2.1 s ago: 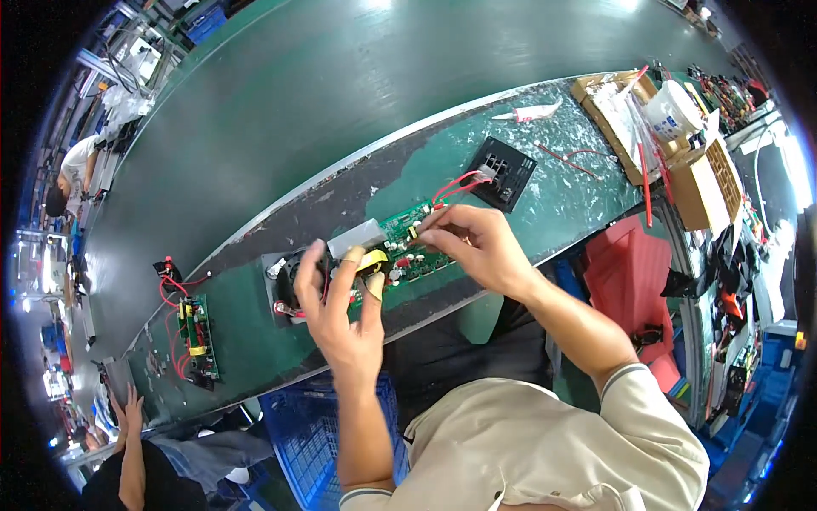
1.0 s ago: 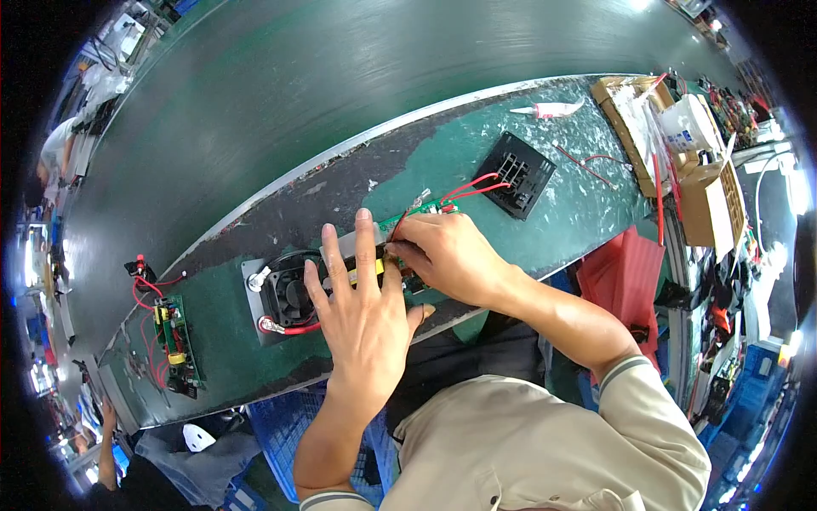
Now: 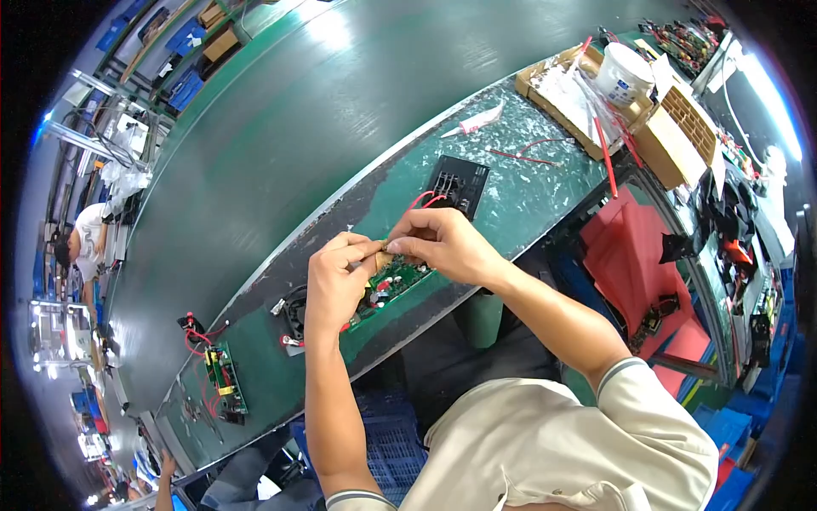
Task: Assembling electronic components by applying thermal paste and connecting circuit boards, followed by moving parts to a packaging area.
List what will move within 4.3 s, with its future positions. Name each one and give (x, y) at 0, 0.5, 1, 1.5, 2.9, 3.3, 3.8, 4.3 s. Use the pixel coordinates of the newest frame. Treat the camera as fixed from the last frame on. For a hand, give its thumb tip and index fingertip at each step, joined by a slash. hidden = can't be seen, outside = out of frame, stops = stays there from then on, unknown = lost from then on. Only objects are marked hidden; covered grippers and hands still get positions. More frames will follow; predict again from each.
black socket end panel: (457, 188) (457, 188) (457, 188) (457, 188) (450, 218) (439, 210) (429, 217) (449, 212)
thin red and black connector wire: (383, 247) (377, 242) (391, 241) (374, 258) (416, 263) (412, 260) (411, 261) (423, 254)
left hand: (379, 256)/(381, 244) (371, 251)/(374, 243) (382, 255)/(384, 243) (382, 262)/(381, 247) (424, 263)/(427, 244) (419, 258)/(420, 241) (414, 261)/(414, 248) (417, 265)/(421, 248)
right hand: (395, 244)/(394, 246) (389, 240)/(390, 239) (396, 231)/(400, 239) (466, 162)/(477, 145) (454, 244)/(452, 230) (444, 241)/(439, 227) (440, 250)/(437, 221) (429, 258)/(432, 267)

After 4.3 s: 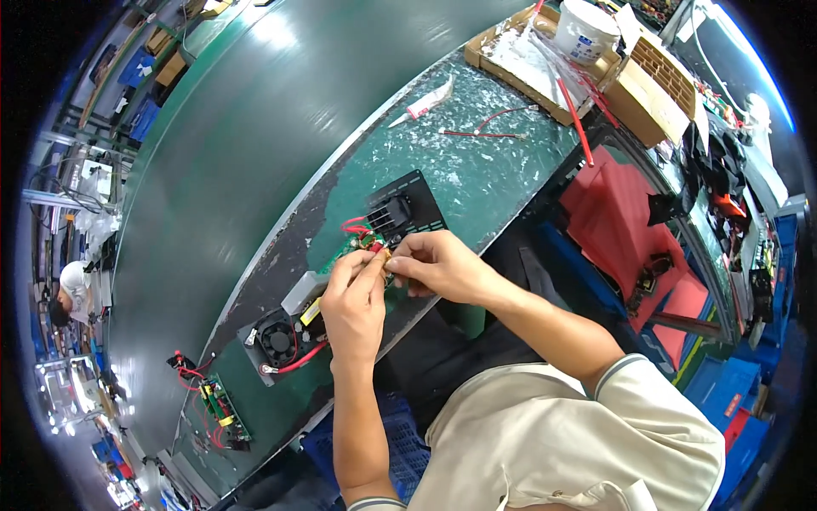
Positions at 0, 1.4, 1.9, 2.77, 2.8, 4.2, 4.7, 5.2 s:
green circuit board with fan and grey heatsink: (314, 309) (314, 309) (336, 297) (329, 287) (329, 287) (331, 300) stops
black socket end panel: (405, 210) (376, 228) (383, 196) stops
thin red and black connector wire: (384, 259) (369, 261) (345, 260) stops
long red paste applicator stick: (576, 121) (576, 121) (576, 121) (576, 121) (576, 121) (580, 102) (579, 71) (578, 81)
left hand: (380, 272)/(381, 254) (369, 260)/(367, 249) (368, 311)/(321, 268) (380, 299)/(316, 271) (380, 300)/(317, 272) (450, 401)/(439, 374) (252, 378)/(247, 368) (260, 374)/(253, 367)
right hand: (391, 264)/(397, 271) (396, 259)/(388, 220) (420, 257)/(429, 235) (401, 291)/(374, 249) (401, 290)/(374, 250) (576, 110)/(570, 94) (559, 68)/(559, 66) (561, 82)/(552, 72)

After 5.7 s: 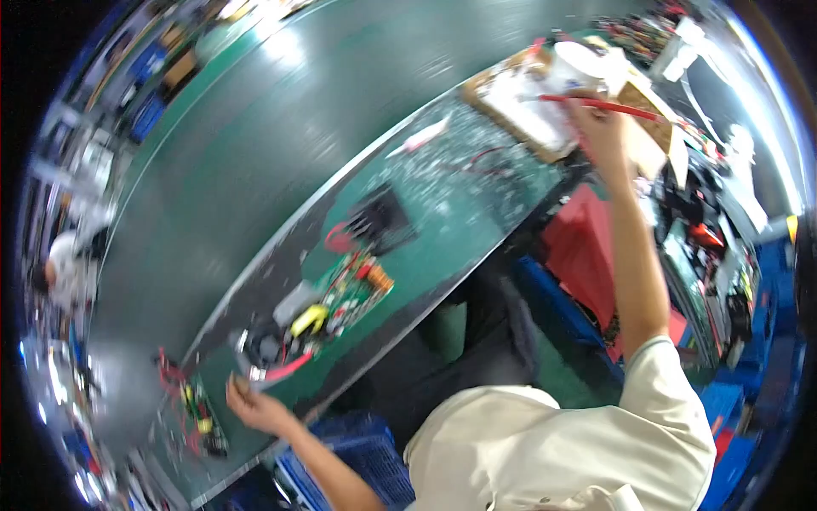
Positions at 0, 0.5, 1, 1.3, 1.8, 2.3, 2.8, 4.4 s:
long red paste applicator stick: (597, 105) (481, 274) (464, 294) (452, 301) (437, 273) (446, 263) (423, 292) (560, 179)
left hand: (240, 381)/(233, 374) (377, 329)/(323, 303) (382, 328)/(326, 301) (381, 327)/(326, 301) (383, 328)/(311, 306) (383, 327)/(310, 305) (385, 323)/(310, 300) (279, 360)/(253, 342)
right hand: (574, 104)/(572, 100) (422, 300)/(414, 291) (406, 310)/(400, 306) (393, 318)/(383, 317) (390, 293)/(377, 288) (397, 308)/(385, 296) (375, 317)/(361, 314) (402, 227)/(405, 233)

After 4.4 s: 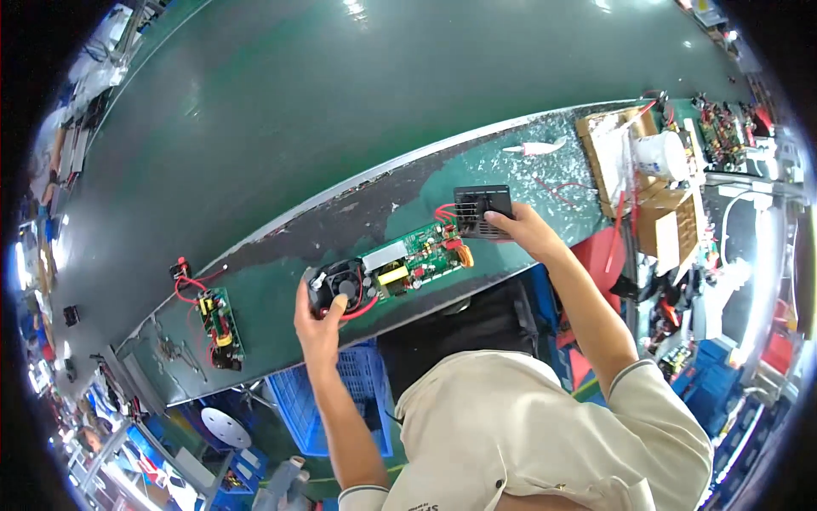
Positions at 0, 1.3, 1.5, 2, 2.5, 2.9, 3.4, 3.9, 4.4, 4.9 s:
green circuit board with fan and grey heatsink: hidden hidden hidden hidden hidden hidden (537, 363) (576, 404) (602, 394) (615, 380)
left hand: (343, 299)/(309, 272) (148, 206)/(146, 192) (157, 154)/(137, 148) (631, 314)/(630, 309) (573, 285)/(571, 277) (576, 311)/(571, 304) (551, 343)/(543, 345) (589, 396)/(579, 391) (614, 397)/(611, 379) (627, 384)/(630, 360)
right hand: (488, 215)/(482, 214) (524, 309)/(524, 308) (510, 425)/(507, 426) (561, 398)/(556, 397) (361, 423)/(361, 423) (422, 425)/(416, 426) (536, 440)/(529, 438) (582, 419)/(582, 420) (600, 405)/(595, 401) (611, 390)/(609, 385)

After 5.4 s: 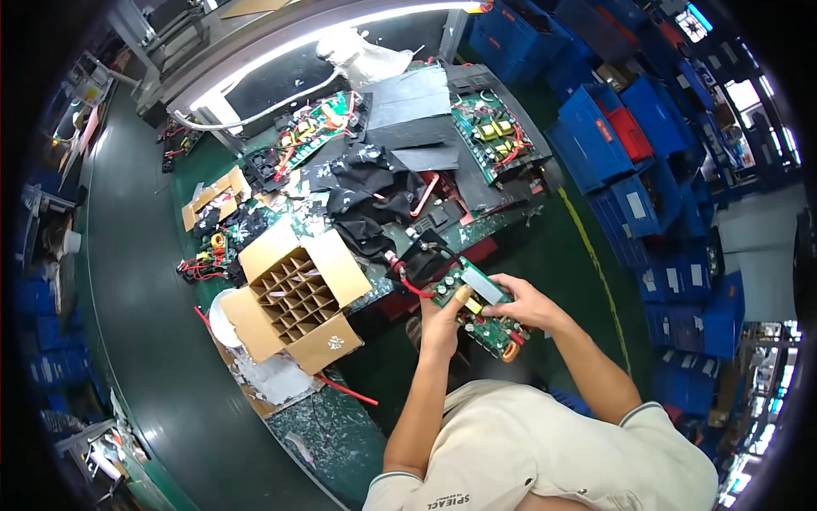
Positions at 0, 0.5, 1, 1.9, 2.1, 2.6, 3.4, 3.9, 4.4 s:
green circuit board with fan and grey heatsink: (470, 304) (511, 311) (611, 269) (639, 138) (624, 111) (580, 64) (542, 28) (530, 23) (544, 47)
left hand: (469, 289)/(454, 273) (511, 297)/(489, 279) (613, 254)/(591, 237) (621, 147)/(618, 152) (610, 136)/(604, 135) (569, 78)/(561, 75) (515, 40)/(509, 40) (522, 62)/(517, 64) (653, 143)/(640, 127)
right hand: (485, 313)/(481, 285) (521, 322)/(519, 298) (619, 281)/(615, 261) (648, 142)/(641, 133) (633, 114)/(623, 106) (589, 63)/(579, 59) (550, 24)/(542, 24) (536, 19)/(527, 19) (552, 44)/(541, 42)

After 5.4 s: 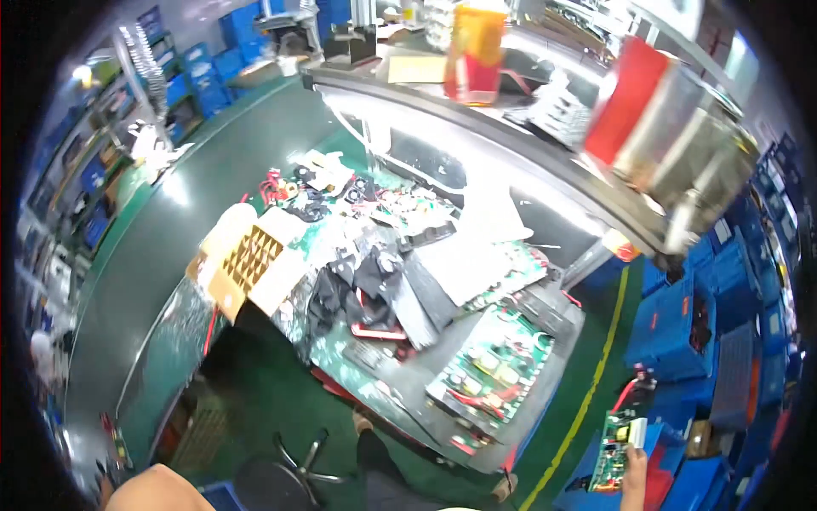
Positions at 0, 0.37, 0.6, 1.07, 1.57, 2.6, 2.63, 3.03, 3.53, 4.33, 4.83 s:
green circuit board with fan and grey heatsink: (620, 441) (602, 478) outside outside outside outside outside outside outside (680, 434) (718, 331)
small circuit board with coil and red wires: (276, 189) (276, 189) (276, 189) (276, 189) (276, 189) (276, 181) (279, 180) (287, 162) hidden hidden hidden
left hand: (149, 330)/(145, 281) (302, 184)/(303, 167) (328, 211)/(327, 201) (265, 226)/(265, 224) (271, 238)/(268, 236) (281, 203)/(278, 197) (283, 202)/(280, 197) (321, 224)/(325, 205) (531, 489)/(532, 484) (686, 412)/(682, 424) (718, 313)/(717, 320)
right hand: (631, 448)/(630, 439) (612, 485)/(604, 477) outside outside (593, 505)/(584, 502) outside outside outside outside (678, 467)/(673, 459) (711, 379)/(699, 372)

